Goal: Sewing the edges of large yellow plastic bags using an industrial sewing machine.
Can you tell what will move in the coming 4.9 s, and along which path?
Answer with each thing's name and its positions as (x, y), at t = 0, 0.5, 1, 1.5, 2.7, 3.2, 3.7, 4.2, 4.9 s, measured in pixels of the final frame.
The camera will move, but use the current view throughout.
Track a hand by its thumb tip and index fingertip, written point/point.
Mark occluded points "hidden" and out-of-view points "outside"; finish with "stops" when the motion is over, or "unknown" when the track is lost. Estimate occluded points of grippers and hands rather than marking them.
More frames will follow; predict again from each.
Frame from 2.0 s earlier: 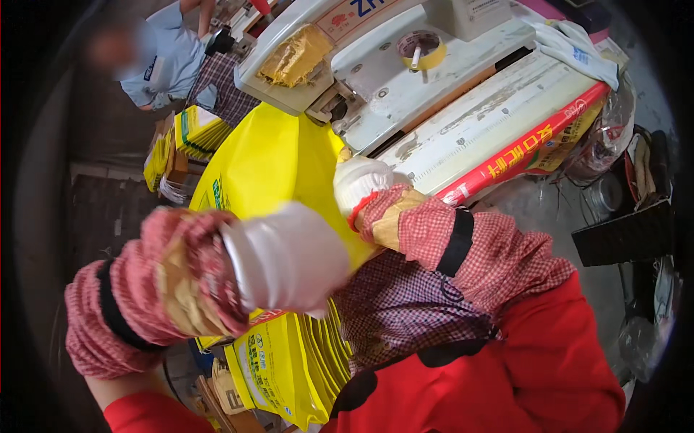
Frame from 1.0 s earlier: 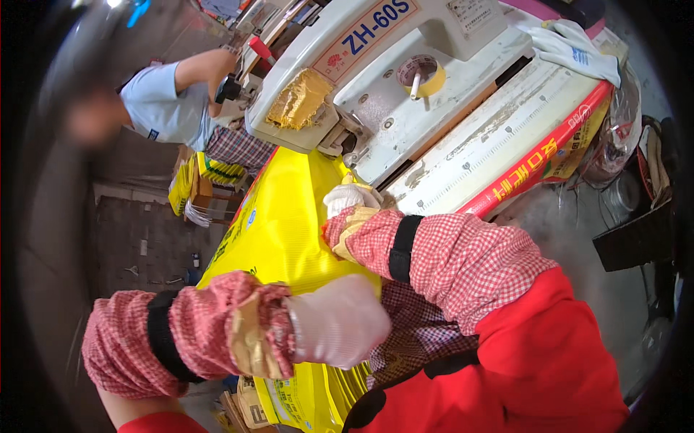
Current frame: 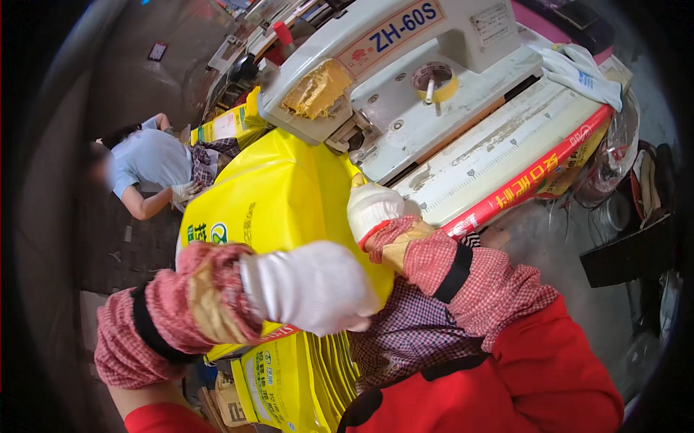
yellow printed plastic bag: (266, 206) (210, 183) (185, 258) (217, 236) (271, 289) (245, 324) (257, 314) (240, 326) (237, 343)
left hand: (354, 324)/(348, 310) (318, 170)/(316, 168) (173, 257)/(163, 245) (262, 262)/(226, 250) (237, 345)/(225, 343) (304, 373)/(310, 366) (284, 384)/(287, 373) (308, 384)/(304, 372) (298, 385)/(299, 377)
right hand: (358, 200)/(362, 182) (332, 213)/(331, 172) (313, 243)/(314, 240) (359, 226)/(353, 218) (295, 362)/(292, 356) (326, 240)/(317, 233) (339, 301)/(327, 290) (312, 302)/(306, 295) (320, 274)/(315, 260)

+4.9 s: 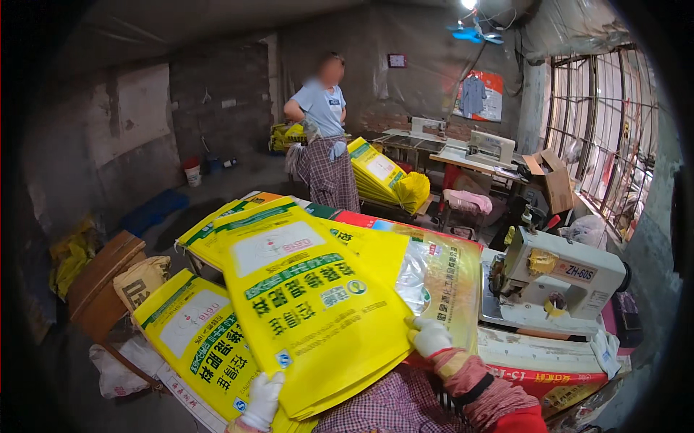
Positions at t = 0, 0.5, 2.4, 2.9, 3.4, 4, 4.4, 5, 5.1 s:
yellow printed plastic bag: (306, 298) (238, 352) (234, 358) stops
yellow printed plastic bag: (211, 233) (211, 233) (300, 269) (302, 259) (295, 278) (288, 306) (295, 279) (340, 307) (333, 304)
left hand: (283, 376)/(287, 371) (246, 425)/(249, 421) (387, 317)/(378, 317) (349, 275)/(342, 275) (342, 361)/(341, 358) (404, 290)/(405, 288) (399, 217)/(397, 216) (475, 209)/(470, 205) (477, 214)/(472, 211)
right hand: (411, 331)/(410, 320) (328, 361)/(326, 357) (387, 298)/(385, 302) (374, 305)/(378, 294) (400, 268)/(385, 272) (352, 300)/(353, 280) (343, 313)/(340, 317) (465, 343)/(476, 327) (481, 333)/(493, 319)

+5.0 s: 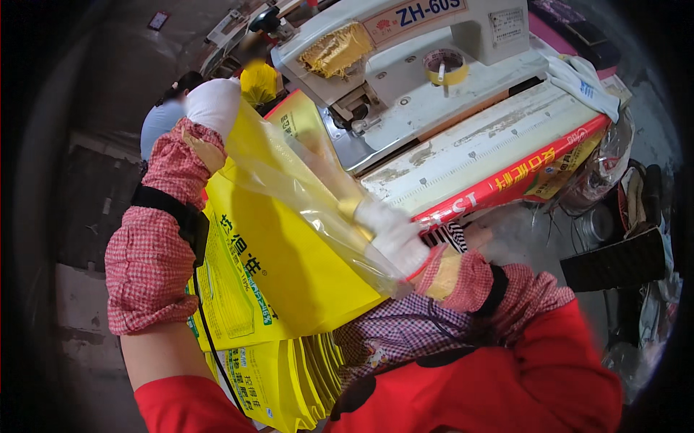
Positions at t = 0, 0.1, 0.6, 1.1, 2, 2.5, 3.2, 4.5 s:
yellow printed plastic bag: (276, 254) (279, 248) (285, 258) (327, 258) (322, 247) (322, 228) (291, 151) (279, 177)
left hand: (229, 91)/(226, 91) (238, 90)/(235, 91) (246, 91)/(240, 96) (315, 130)/(319, 121) (311, 144)/(320, 138) (312, 105)/(315, 101) (331, 221)/(350, 201) (378, 314)/(362, 300)
right hand: (351, 229)/(348, 199) (358, 201)/(362, 168) (339, 222)/(344, 212) (381, 234)/(385, 231) (416, 237)/(418, 209) (392, 211)/(388, 192) (350, 155)/(351, 152) (350, 181)/(354, 176)

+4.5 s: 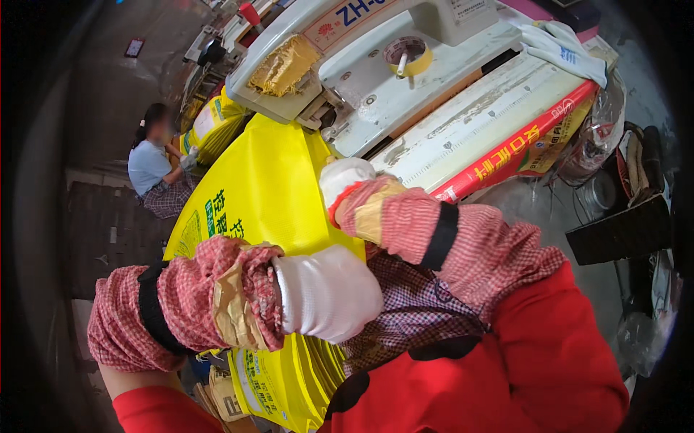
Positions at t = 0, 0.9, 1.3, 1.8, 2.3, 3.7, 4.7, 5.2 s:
yellow printed plastic bag: (255, 200) (270, 191) (259, 175) (252, 167) (249, 174) (228, 215) (231, 220) (235, 214)
left hand: (358, 323)/(342, 311) (329, 321)/(319, 320) (366, 284)/(371, 267) (299, 244)/(297, 242) (311, 196)/(305, 184) (291, 185)/(291, 175) (327, 162)/(317, 158) (336, 222)/(342, 212)
right hand: (329, 189)/(334, 182) (351, 180)/(343, 199) (327, 160)/(320, 172) (370, 168)/(380, 166) (347, 210)/(352, 185) (337, 166)/(344, 147) (326, 194)/(322, 190) (339, 170)/(350, 173)

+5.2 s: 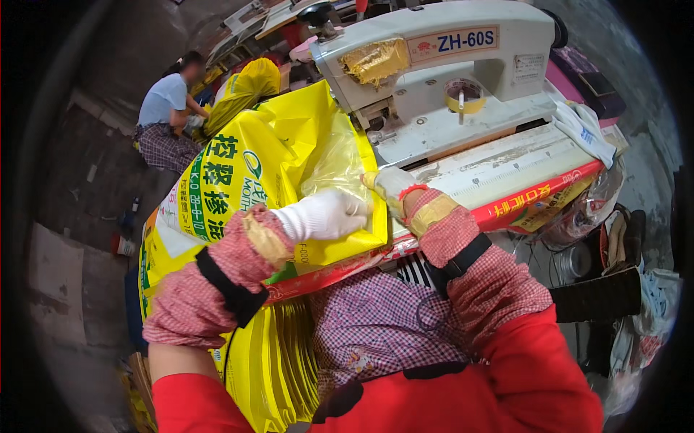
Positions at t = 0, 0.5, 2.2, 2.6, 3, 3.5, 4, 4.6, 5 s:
yellow printed plastic bag: (244, 184) (233, 143) (233, 158) (221, 224) (240, 239) (243, 251) (223, 280) (237, 295) (251, 269)
left hand: (354, 221)/(360, 213) (338, 180)/(338, 172) (110, 203)/(104, 176) (175, 291)/(172, 269) (192, 315)/(191, 293) (186, 309)/(184, 298) (174, 297)/(170, 287) (267, 220)/(262, 222) (233, 168)/(238, 186)
right hand: (360, 174)/(366, 181) (356, 188)/(359, 201) (405, 140)/(405, 117) (359, 277)/(356, 263) (333, 154)/(333, 142) (312, 174)/(320, 167) (293, 243)/(291, 226) (337, 279)/(340, 271) (344, 236)/(355, 229)

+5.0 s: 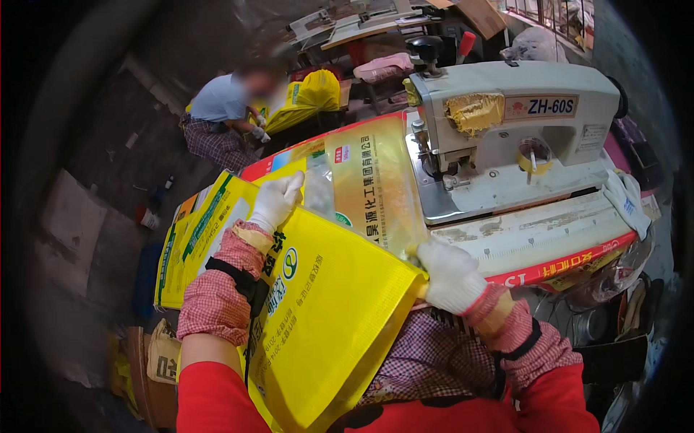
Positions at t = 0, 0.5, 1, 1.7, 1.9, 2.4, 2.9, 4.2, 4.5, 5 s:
yellow printed plastic bag: (304, 287) (284, 294) (264, 305) (265, 312) (271, 306) (256, 312) (211, 382) (217, 347) stops
yellow printed plastic bag: (184, 249) (184, 249) (184, 249) (184, 249) (184, 249) (184, 249) (184, 249) (228, 253) (227, 255) (212, 265)
left hand: (302, 178)/(301, 197) (321, 202)/(320, 194) (287, 403)/(267, 388) (313, 379)/(321, 387) (302, 386)/(308, 382) (286, 398)/(291, 374) outside/(263, 426) (318, 251)/(314, 244) (308, 264)/(306, 263) (302, 281)/(299, 281)
right hand: (412, 276)/(421, 270) (385, 305)/(399, 303) (393, 291)/(404, 282) (375, 299)/(365, 294) (388, 236)/(368, 228) (394, 244)/(387, 230) (287, 325)/(290, 321) (353, 360)/(346, 350) (334, 282)/(331, 275) (319, 223)/(329, 236)

